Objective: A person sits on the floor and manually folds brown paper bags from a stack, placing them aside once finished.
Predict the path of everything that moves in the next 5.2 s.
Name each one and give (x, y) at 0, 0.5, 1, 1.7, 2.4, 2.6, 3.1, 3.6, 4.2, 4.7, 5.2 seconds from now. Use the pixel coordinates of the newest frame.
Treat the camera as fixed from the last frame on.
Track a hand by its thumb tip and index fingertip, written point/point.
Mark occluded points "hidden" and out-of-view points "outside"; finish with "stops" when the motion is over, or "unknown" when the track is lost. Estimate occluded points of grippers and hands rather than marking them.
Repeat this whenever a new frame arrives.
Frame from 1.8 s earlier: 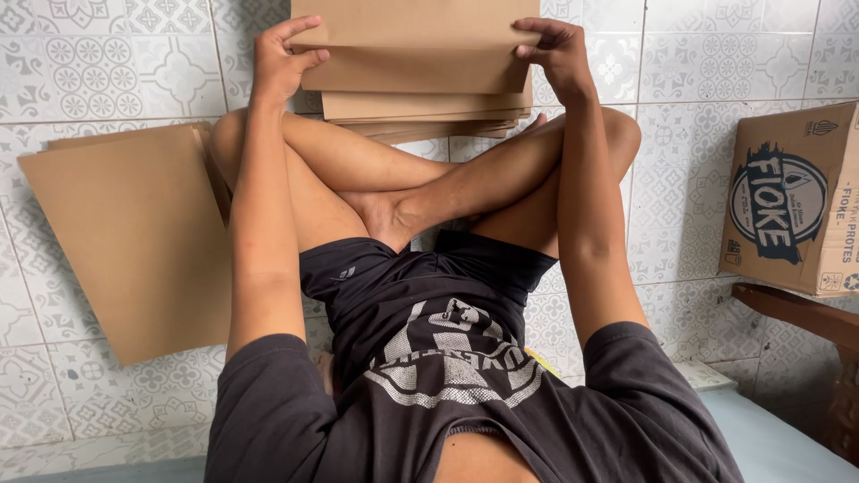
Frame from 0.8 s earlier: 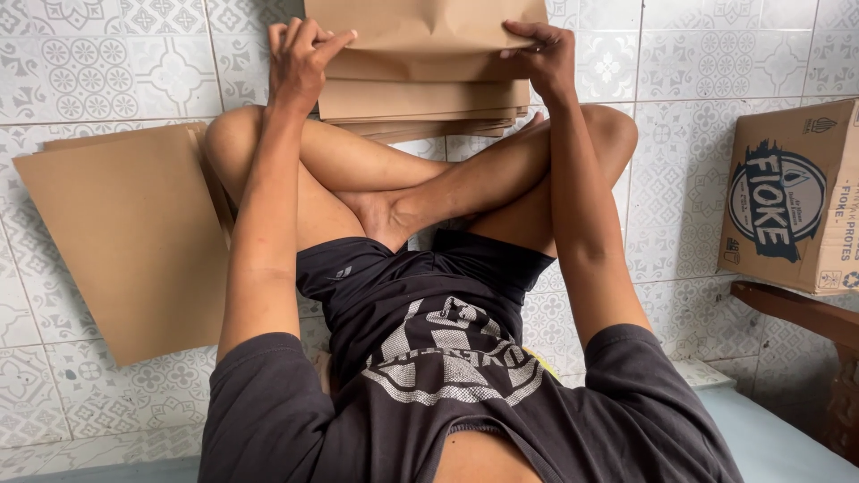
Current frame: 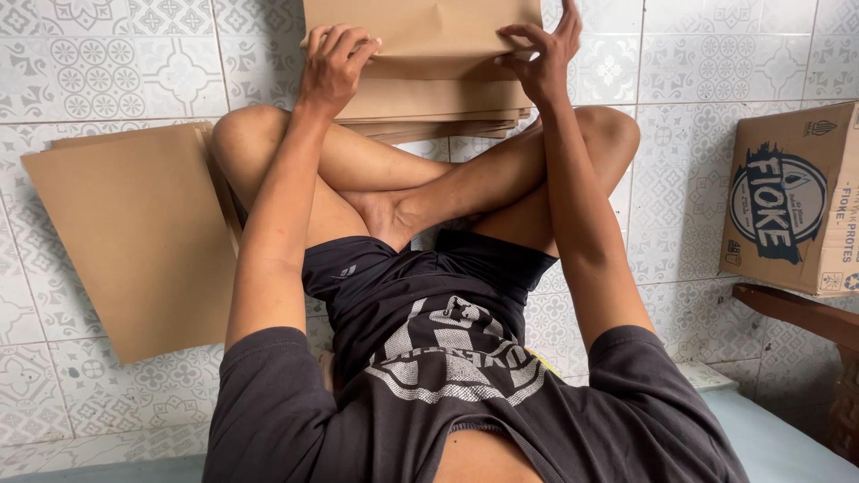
brown paper bag: (423, 30) (430, 27) (422, 29) (418, 31) (420, 45) (421, 56) (421, 33) (422, 39) (424, 41) (425, 25) (421, 41)
left hand: (367, 46)/(378, 41) (369, 54)/(378, 52) (367, 49)/(374, 54) (363, 47)/(367, 52) (389, 98)/(380, 43) (388, 100)/(382, 42) (376, 67)/(377, 63) (382, 80)/(399, 59) (393, 99)/(401, 62) (517, 88)/(512, 35) (362, 67)/(342, 27)
right hand: (492, 62)/(501, 30) (395, 67)/(390, 43) (492, 56)/(494, 57) (568, 29)/(568, 27) (466, 100)/(464, 32) (464, 98)/(463, 36) (458, 70)/(462, 42) (456, 83)/(443, 50) (446, 98)/(442, 52) (461, 103)/(458, 58) (448, 95)/(455, 43)

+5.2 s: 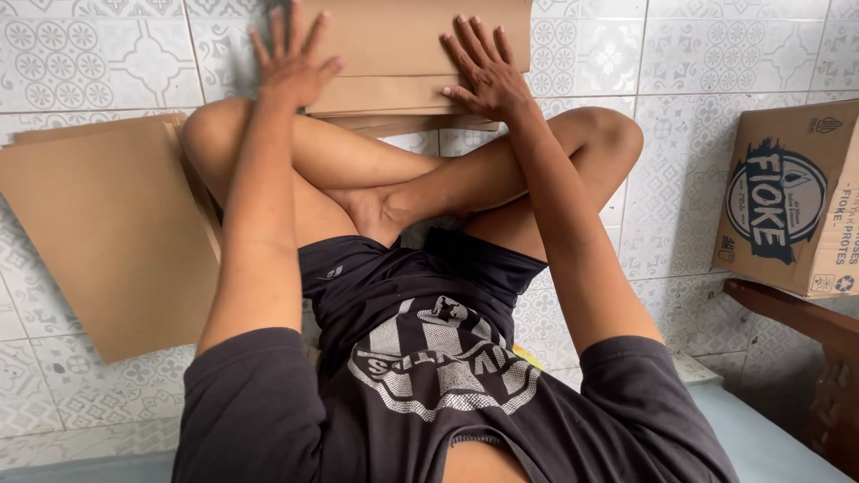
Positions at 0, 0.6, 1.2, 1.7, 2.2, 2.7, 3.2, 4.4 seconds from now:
brown paper bag: (409, 30) (413, 17) (401, 34) (404, 22) (412, 15) (417, 17) (419, 12) (409, 17)
left hand: (347, 58)/(324, 14) (332, 67)/(308, 26) (327, 67)/(300, 26) (328, 68)/(296, 21) (314, 57)/(295, 31) (305, 52)/(294, 27) (298, 40)/(285, 17) outside
right hand: (440, 90)/(446, 32) (315, 59)/outside unknown

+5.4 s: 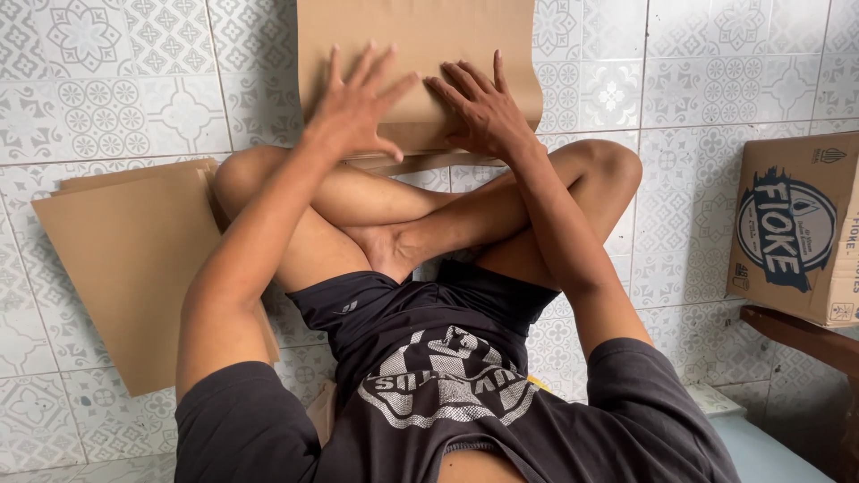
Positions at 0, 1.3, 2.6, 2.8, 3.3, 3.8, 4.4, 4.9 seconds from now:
brown paper bag: (416, 60) (422, 84) (405, 84) (403, 88) (383, 95) (387, 76) (411, 83) (419, 89)
left hand: (400, 152)/(415, 65) (371, 116)/(390, 111) (510, 132)/(497, 80) (481, 118)/(464, 77) (362, 97)/(344, 64) (364, 100)/(348, 66) (362, 102)/(325, 61) (341, 93)/(323, 73)
right hand: (456, 143)/(431, 74) (463, 109)/(457, 101) (468, 131)/(467, 77) (465, 132)/(470, 78) (421, 137)/(431, 77) (418, 134)/(422, 90) (495, 97)/(524, 72) (527, 96)/(538, 82)

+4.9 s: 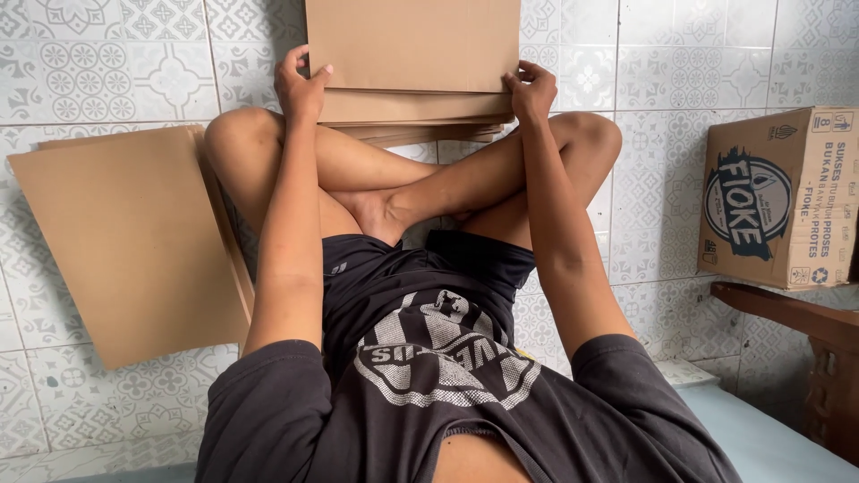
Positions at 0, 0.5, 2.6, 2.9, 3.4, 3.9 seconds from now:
brown paper bag: (413, 40) (435, 28) (19, 323) (80, 276) (37, 324) (37, 324)
brown paper bag: (416, 106) (416, 106) (416, 106) (416, 106) (416, 106) (367, 25)
left hand: (326, 70)/(308, 50) (362, 69)/(363, 65) unknown
right hand: (508, 76)/(519, 64) (538, 72)/(544, 59) (215, 254)/(183, 214) (214, 254)/(193, 205) (323, 158)/(315, 124) (474, 75)/(499, 59)

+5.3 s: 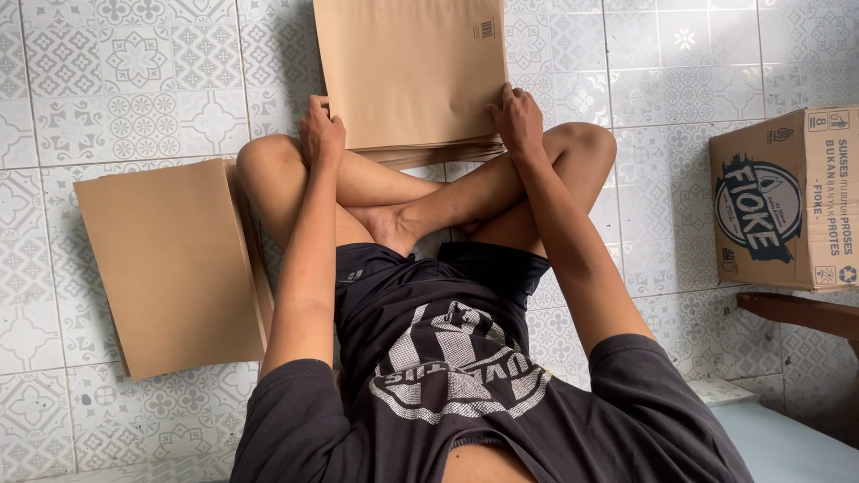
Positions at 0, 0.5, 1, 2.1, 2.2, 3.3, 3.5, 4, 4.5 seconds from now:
brown paper bag: (413, 64) (412, 65) (405, 68) (412, 84) (413, 87) (424, 90) (427, 89) (428, 93) (420, 94)
left hand: (331, 120)/(326, 105) (337, 122)/(324, 102) (338, 120)/(323, 97) (332, 117)/(329, 106) (333, 117)/(329, 108) (350, 110)/(341, 92) (358, 112)/(338, 90) (363, 117)/(344, 92) (343, 122)/(331, 92)
right hand: (491, 107)/(507, 85) (494, 107)/(506, 81) (488, 101)/(490, 75) (497, 98)/(504, 75) (497, 97)/(503, 75) (477, 111)/(479, 75) (392, 130)/(404, 112) (368, 133)/(376, 119) (374, 130)/(378, 136)

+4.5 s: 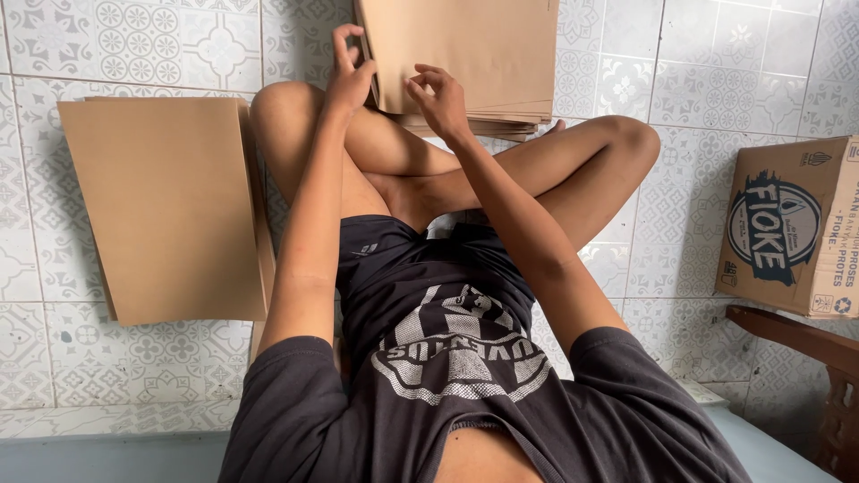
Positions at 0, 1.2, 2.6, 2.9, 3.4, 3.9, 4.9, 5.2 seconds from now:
left hand: (370, 70)/(362, 33) (381, 57)/(369, 59) (363, 37)/(356, 30) (360, 53)/outside (371, 71)/(371, 25) (368, 51)/(367, 27) (382, 53)/(371, 47) (408, 65)/(410, 43)
right hand: (404, 85)/(407, 92) (540, 84)/(553, 71) (557, 62)/(561, 54) (547, 73)/(587, 28) (535, 88)/(539, 37) (541, 71)/(546, 45) (431, 86)/(432, 40) (430, 85)/(430, 40)

